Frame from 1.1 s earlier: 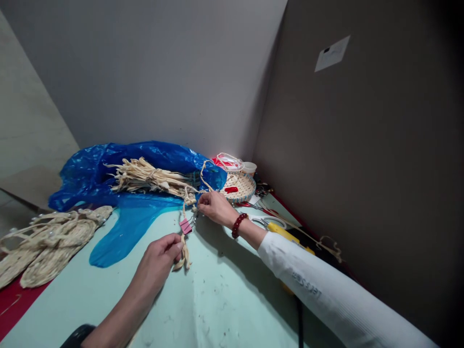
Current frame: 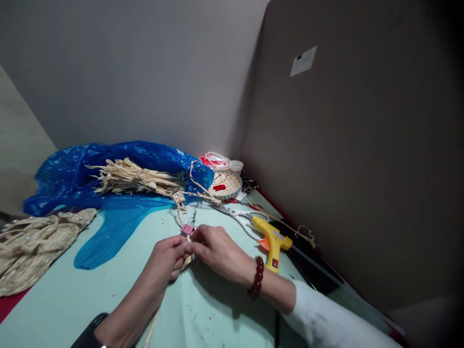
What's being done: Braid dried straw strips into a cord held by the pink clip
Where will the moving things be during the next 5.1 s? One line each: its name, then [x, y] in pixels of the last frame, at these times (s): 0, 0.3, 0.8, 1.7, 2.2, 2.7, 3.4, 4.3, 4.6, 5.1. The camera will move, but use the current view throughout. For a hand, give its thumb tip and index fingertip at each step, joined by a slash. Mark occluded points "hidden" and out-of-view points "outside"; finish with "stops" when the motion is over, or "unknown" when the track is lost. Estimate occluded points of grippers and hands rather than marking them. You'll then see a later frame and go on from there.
dried straw strip with curled end: [289, 227] [289, 227] [289, 227] [289, 227] [289, 227] [263, 205] [266, 194] [205, 242] stops
right hand: [192, 235]/[194, 241] [191, 248]/[192, 250] [210, 249]/[205, 261] [207, 245]/[204, 261] [227, 222]/[225, 226] [260, 212]/[263, 211] [266, 201]/[261, 201] [205, 237]/[224, 247] [210, 234]/[220, 242] [213, 244]/[211, 252]

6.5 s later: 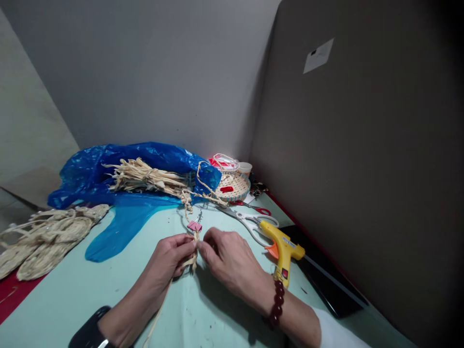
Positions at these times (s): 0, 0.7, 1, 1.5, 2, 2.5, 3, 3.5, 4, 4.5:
braided straw cord: [196, 245] [196, 245] [195, 246] [198, 248] [194, 260] [196, 249] [197, 245] [194, 247] stops
dried straw strip with curled end: [199, 242] [203, 272] [213, 278] [233, 289] [232, 289] [230, 287] [239, 293] [238, 256] [245, 248] [235, 274]
dried straw strip: hidden hidden hidden hidden hidden hidden hidden [284, 209] [318, 183] [283, 208]
right hand: [200, 243]/[205, 251] [207, 240]/[205, 243] [202, 241]/[202, 246] [294, 180]/[295, 190] [197, 240]/[196, 242] [210, 223]/[210, 228] [213, 253]/[207, 254] [273, 196]/[265, 197] [321, 183]/[309, 180] [287, 213]/[279, 216]

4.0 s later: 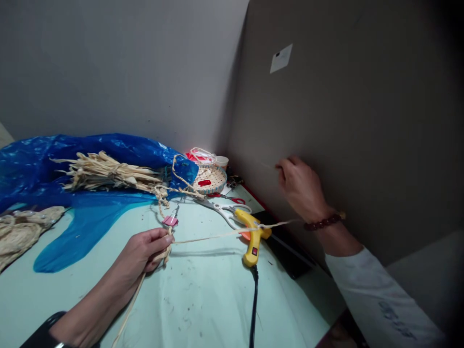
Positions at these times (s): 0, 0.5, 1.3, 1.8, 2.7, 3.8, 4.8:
dried straw strip with curled end: [221, 235] [212, 259] [209, 283] [207, 273] [201, 270] [189, 278] [181, 297]
dried straw strip: [283, 173] [255, 196] [276, 224] stops
left hand: [178, 239]/[167, 247] [179, 235]/[169, 245] [177, 234]/[166, 243] [178, 234]/[168, 243] [179, 235]/[180, 236] [179, 232]/[183, 231] [174, 241]/[175, 251]
right hand: [284, 172]/[275, 170] [257, 199]/[251, 203] [300, 344]/[298, 347] unknown

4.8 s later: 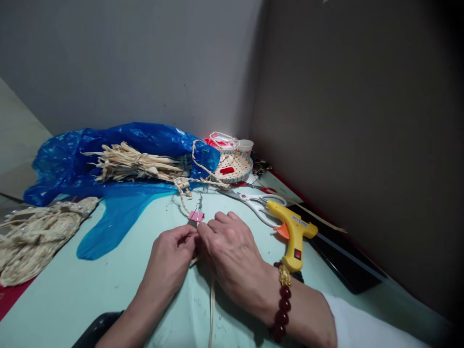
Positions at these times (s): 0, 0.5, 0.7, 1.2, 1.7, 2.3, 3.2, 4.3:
dried straw strip with curled end: [212, 300] [226, 321] [240, 323] [182, 292] [192, 297] [197, 298] [189, 248] [169, 322]
left hand: [200, 237]/[202, 246] [204, 231]/[200, 247] [204, 231]/[203, 240] [201, 231]/[200, 244] [199, 235]/[207, 234] [195, 234]/[191, 254] [187, 265]/[205, 250] [206, 235]/[202, 256]
right hand: [203, 243]/[201, 242] [203, 249]/[200, 250] [199, 246]/[201, 249] [203, 237]/[201, 224] [202, 234]/[199, 250] [203, 234]/[199, 246] [198, 236]/[195, 248] [213, 238]/[212, 253]

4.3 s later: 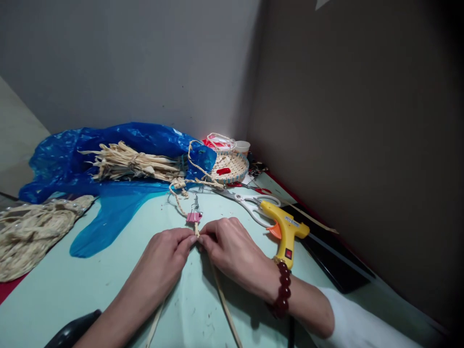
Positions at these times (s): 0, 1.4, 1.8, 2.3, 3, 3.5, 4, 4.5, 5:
dried straw strip with curled end: [157, 319] [161, 294] [156, 295] [154, 299] [151, 303] [146, 310] [147, 307] [150, 318] [160, 319]
dried straw strip: [315, 221] [315, 221] [274, 178] [230, 198] [200, 239] [204, 238] [207, 238] [276, 234] [266, 218]
left hand: [198, 234]/[194, 255] [202, 231]/[197, 242] [202, 233]/[197, 241] [200, 230]/[197, 243] [199, 230]/[196, 240] [199, 232]/[195, 239] [200, 232]/[197, 235] [201, 235]/[195, 249] [198, 235]/[194, 252]
right hand: [205, 237]/[203, 252] [269, 185]/[267, 188] [266, 194]/[270, 191] [232, 200]/[230, 212] [205, 238]/[225, 255] [206, 239]/[224, 256] [201, 238]/[210, 258] [210, 233]/[211, 240] [206, 234]/[210, 240]

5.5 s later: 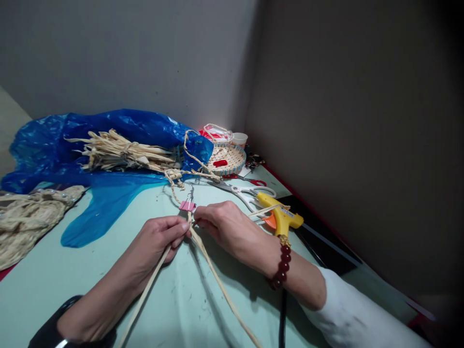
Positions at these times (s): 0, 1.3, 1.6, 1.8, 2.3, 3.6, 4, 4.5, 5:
dried straw strip with curled end: [146, 290] [157, 291] [169, 307] [169, 303] [151, 288] [182, 287] [182, 280] hidden hidden
dried straw strip: [260, 212] [245, 206] [256, 236] [266, 264] [269, 249] [255, 286] [243, 296] [256, 294] [255, 284]
left hand: [194, 222]/[183, 238] [195, 224]/[189, 232] [189, 226]/[187, 236] [189, 227]/[186, 237] [193, 229]/[184, 237] [186, 227]/[185, 243] [186, 229]/[184, 247] [182, 244]/[193, 244] [197, 250]/[202, 255]
right hand: [204, 221]/[198, 229] [197, 225]/[202, 230] [206, 244]/[198, 245] [194, 251]/[190, 255] [186, 256]/[189, 263] [188, 226]/[190, 238] [196, 229]/[196, 235] [199, 232]/[193, 241] [191, 233]/[195, 236]

